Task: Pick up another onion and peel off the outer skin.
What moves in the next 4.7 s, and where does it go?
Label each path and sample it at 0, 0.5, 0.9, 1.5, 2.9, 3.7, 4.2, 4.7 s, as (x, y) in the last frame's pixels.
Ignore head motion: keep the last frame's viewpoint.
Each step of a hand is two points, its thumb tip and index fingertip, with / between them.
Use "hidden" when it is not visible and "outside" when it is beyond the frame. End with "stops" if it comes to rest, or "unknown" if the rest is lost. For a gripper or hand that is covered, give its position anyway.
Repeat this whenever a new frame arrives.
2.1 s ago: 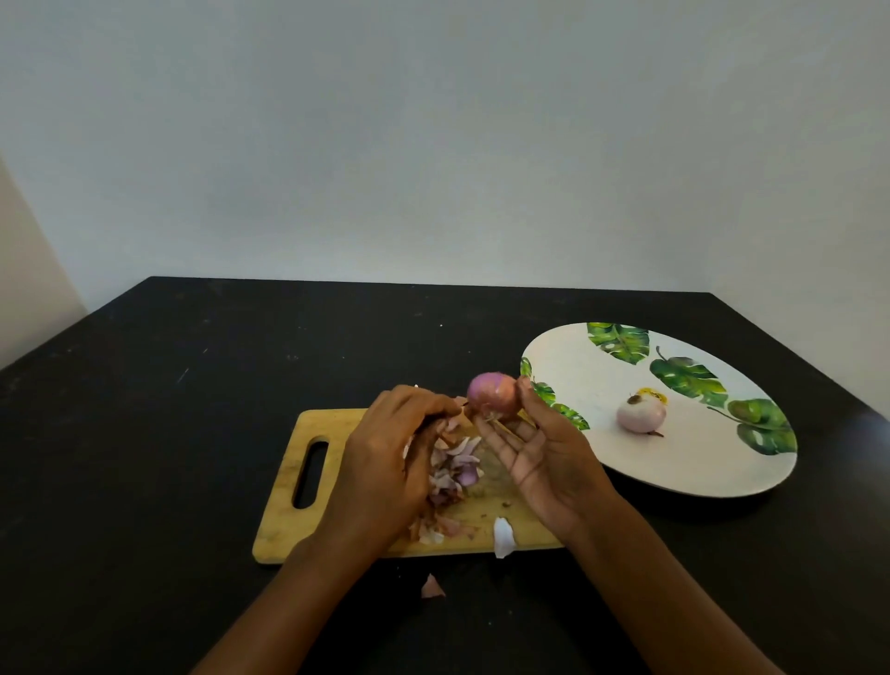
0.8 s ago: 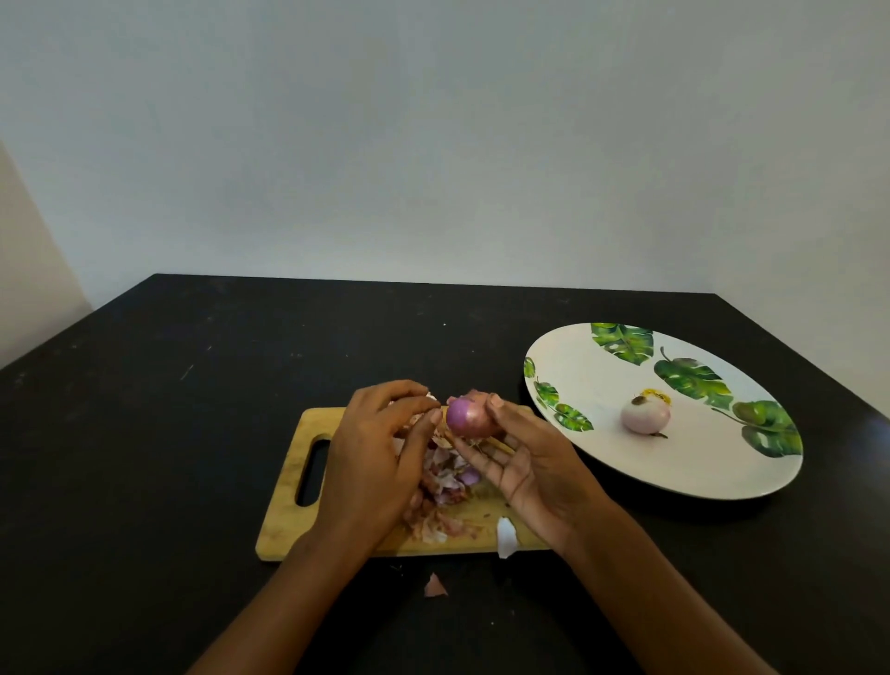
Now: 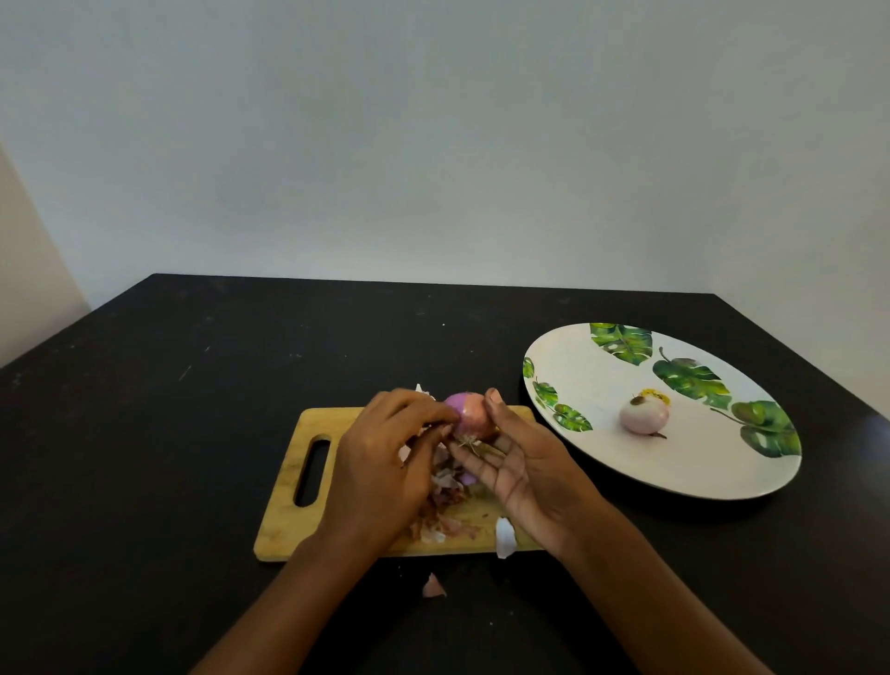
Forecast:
partly peeled red onion: (469, 415) (464, 417) (465, 420) (460, 422) (461, 424) (449, 431) (447, 441) (441, 456)
left hand: (441, 420)/(453, 408) (397, 400)/(416, 372) (392, 392)/(395, 355) (424, 402)/(418, 367) (452, 412)/(429, 377) (431, 398)/(422, 363) (433, 421)/(424, 359) (443, 427)/(438, 389)
right hand: (484, 393)/(460, 404) (479, 409)/(464, 395) (455, 437)/(464, 391) (456, 448)/(459, 395) (443, 457)/(452, 396) (451, 434)/(438, 403) (460, 423)/(431, 411) (455, 436)/(422, 428)

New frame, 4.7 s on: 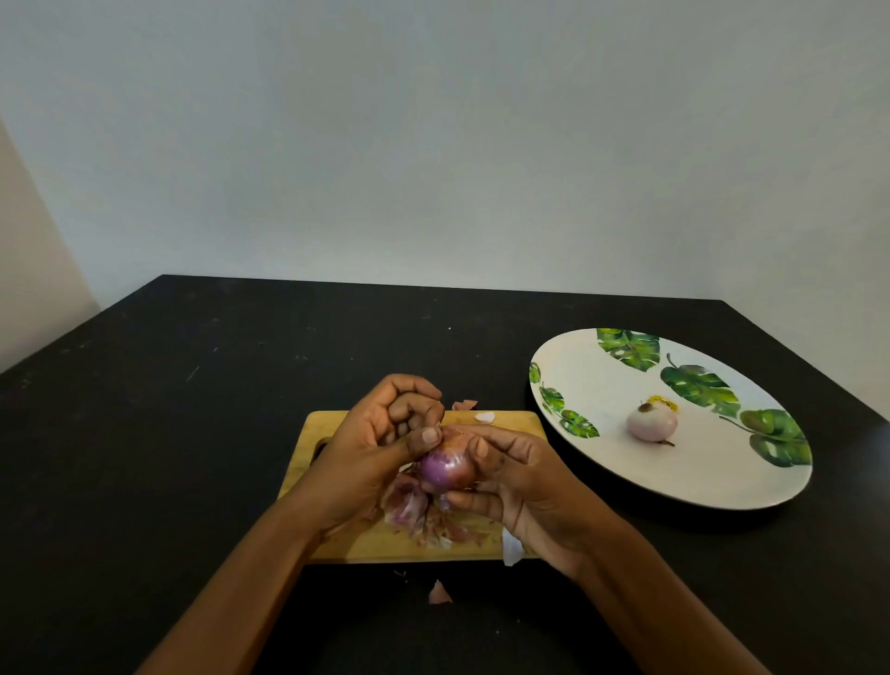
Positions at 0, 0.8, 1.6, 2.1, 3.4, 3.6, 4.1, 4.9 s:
partly peeled red onion: (449, 462) (453, 443) (449, 451) (473, 437) (456, 456) (456, 457) (456, 449) (468, 432)
left hand: (452, 433)/(447, 394) (414, 395)/(417, 359) (418, 425)/(417, 429) (406, 413)/(424, 420) (434, 465)/(442, 433) (434, 463)/(442, 433) (433, 451)/(442, 435) (437, 437)/(441, 398)
right hand: (463, 442)/(429, 433) (462, 428)/(437, 417) (452, 443)/(435, 423) (457, 439)/(466, 413) (447, 482)/(442, 423) (445, 481)/(441, 424) (447, 471)/(446, 422) (450, 451)/(459, 404)

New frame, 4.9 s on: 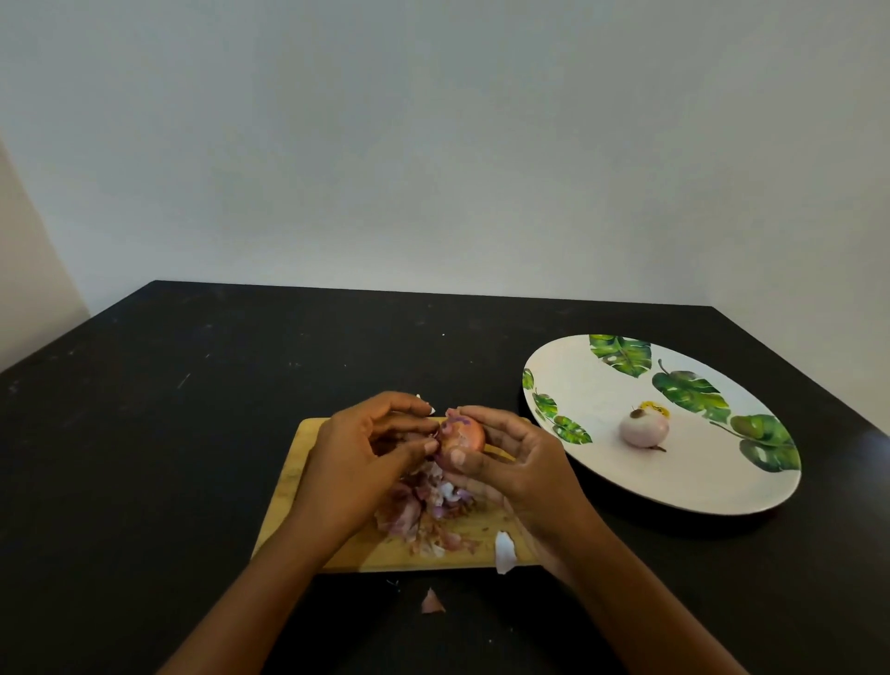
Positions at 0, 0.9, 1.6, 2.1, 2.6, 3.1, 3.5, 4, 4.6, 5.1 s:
partly peeled red onion: (460, 438) (447, 461) (457, 438) (458, 441) (453, 445) (455, 441) (460, 439) (460, 435) (455, 447) (455, 443)
left hand: (430, 444)/(434, 405) (418, 464)/(444, 441) (412, 435)/(424, 391) (431, 445)/(447, 410) (432, 454)/(440, 422) (432, 445)/(428, 430) (429, 442)/(416, 404) (435, 441)/(427, 407) (434, 450)/(432, 425) (424, 440)/(426, 427)
right hand: (442, 458)/(452, 411) (436, 481)/(442, 428) (449, 459)/(454, 415) (449, 461)/(452, 414) (442, 468)/(448, 418) (437, 463)/(451, 409) (426, 469)/(456, 408) (438, 468)/(457, 408) (432, 486)/(449, 419) (426, 477)/(451, 416)

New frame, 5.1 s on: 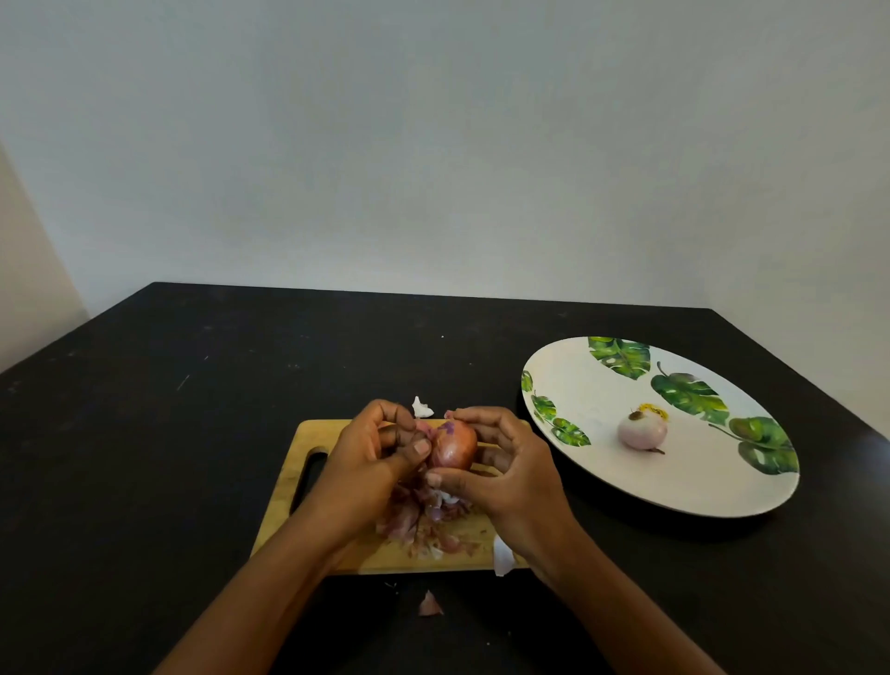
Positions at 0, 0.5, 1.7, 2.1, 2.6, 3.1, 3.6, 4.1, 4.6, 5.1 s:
partly peeled red onion: (453, 445) (458, 434) (462, 434) (484, 416) (464, 430) (458, 433) (494, 408) (470, 441) (459, 449) (457, 447)
left hand: (422, 442)/(424, 429) (406, 418)/(413, 403) (438, 439)/(454, 429) (436, 446)/(448, 415) (458, 456)/(455, 391) (448, 453)/(457, 434) (420, 433)/(427, 422) (438, 431)/(437, 399) (432, 436)/(431, 405) (426, 427)/(407, 439)
right hand: (424, 479)/(450, 418) (455, 458)/(454, 409) (467, 426)/(448, 412) (503, 405)/(477, 408) (476, 421)/(452, 419) (476, 422)/(448, 420) (524, 393)/(472, 401) (485, 415)/(439, 430) (459, 418)/(437, 427) (473, 424)/(436, 421)

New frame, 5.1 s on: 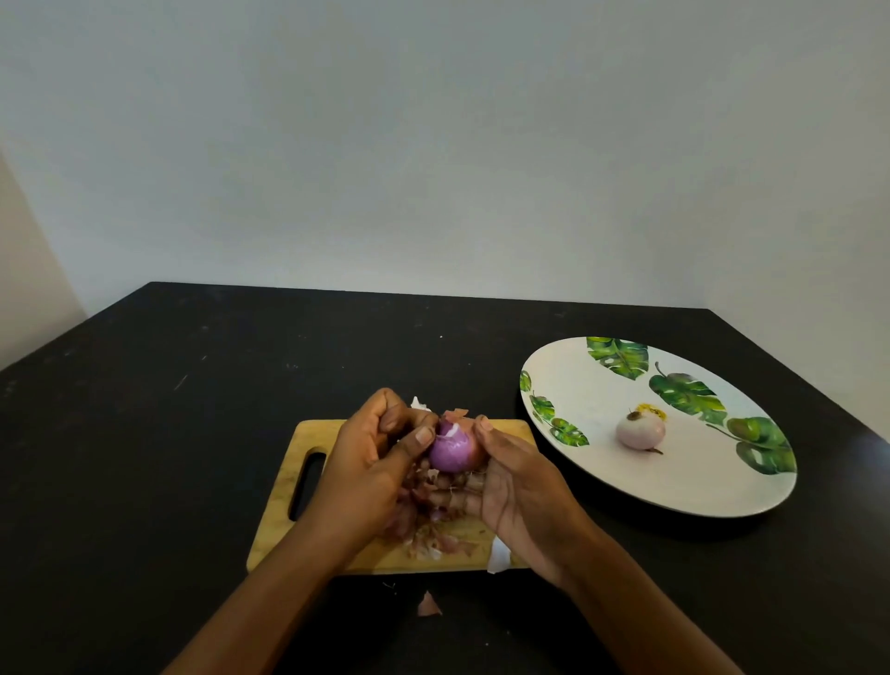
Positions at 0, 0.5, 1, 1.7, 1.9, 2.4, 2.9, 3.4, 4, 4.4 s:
partly peeled red onion: (456, 447) (461, 438) (488, 424) (462, 427) (453, 425) (454, 421) (453, 422) (453, 423) (456, 421) (476, 423)
left hand: (424, 427)/(406, 439) (441, 427)/(446, 455) (442, 441)/(431, 435) (488, 456)/(449, 408) (455, 453)/(431, 405) (452, 450)/(416, 383) (452, 454)/(431, 398) (451, 452)/(414, 387) (454, 454)/(409, 379) (456, 439)/(434, 394)
right hand: (472, 424)/(435, 421) (479, 413)/(439, 421) (497, 407)/(480, 408) (480, 409)/(440, 420) (467, 422)/(445, 408) (465, 428)/(448, 403) (464, 428)/(443, 407) (465, 427)/(446, 406) (465, 428)/(444, 405) (467, 433)/(467, 390)

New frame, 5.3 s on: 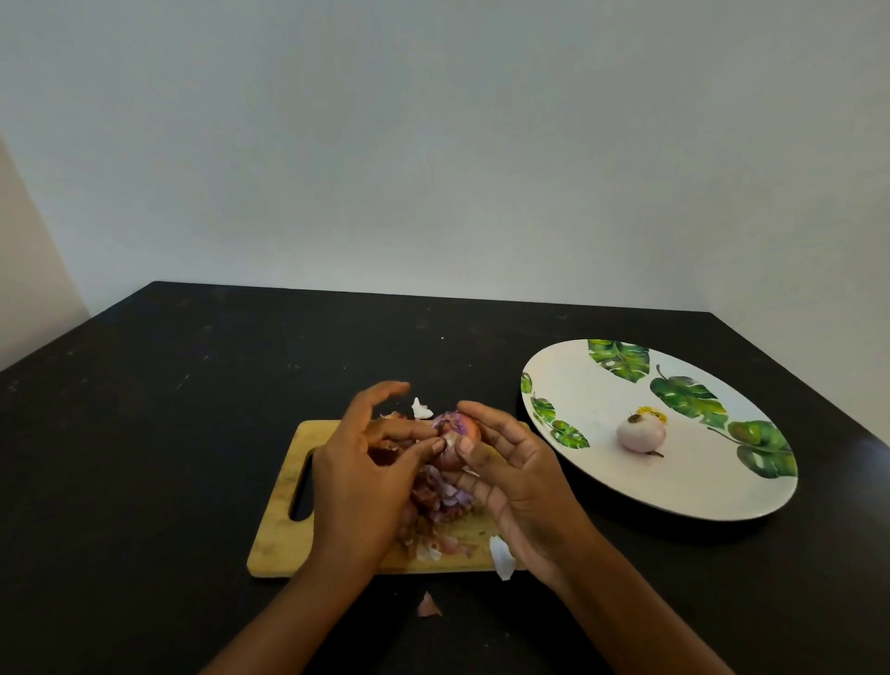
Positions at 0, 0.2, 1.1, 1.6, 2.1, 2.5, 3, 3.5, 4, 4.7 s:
partly peeled red onion: (455, 438) (454, 443) (477, 454) (502, 433) (517, 425) (473, 436) (496, 422) (487, 426) (484, 422) (465, 433)
left hand: (440, 441)/(413, 384) (436, 438)/(420, 389) (454, 462)/(464, 440) (461, 467)/(475, 451) (447, 476)/(458, 459) (460, 453)/(457, 408) (450, 452)/(464, 433) (455, 442)/(448, 410) (446, 447)/(460, 422) (440, 443)/(443, 420)
right hand: (454, 441)/(452, 405) (454, 438)/(450, 408) (481, 427)/(457, 432) (510, 414)/(487, 420) (527, 407)/(508, 409) (483, 417)/(473, 416) (511, 401)/(491, 405) (499, 408)/(481, 411) (502, 407)/(479, 411) (480, 416)/(453, 426)

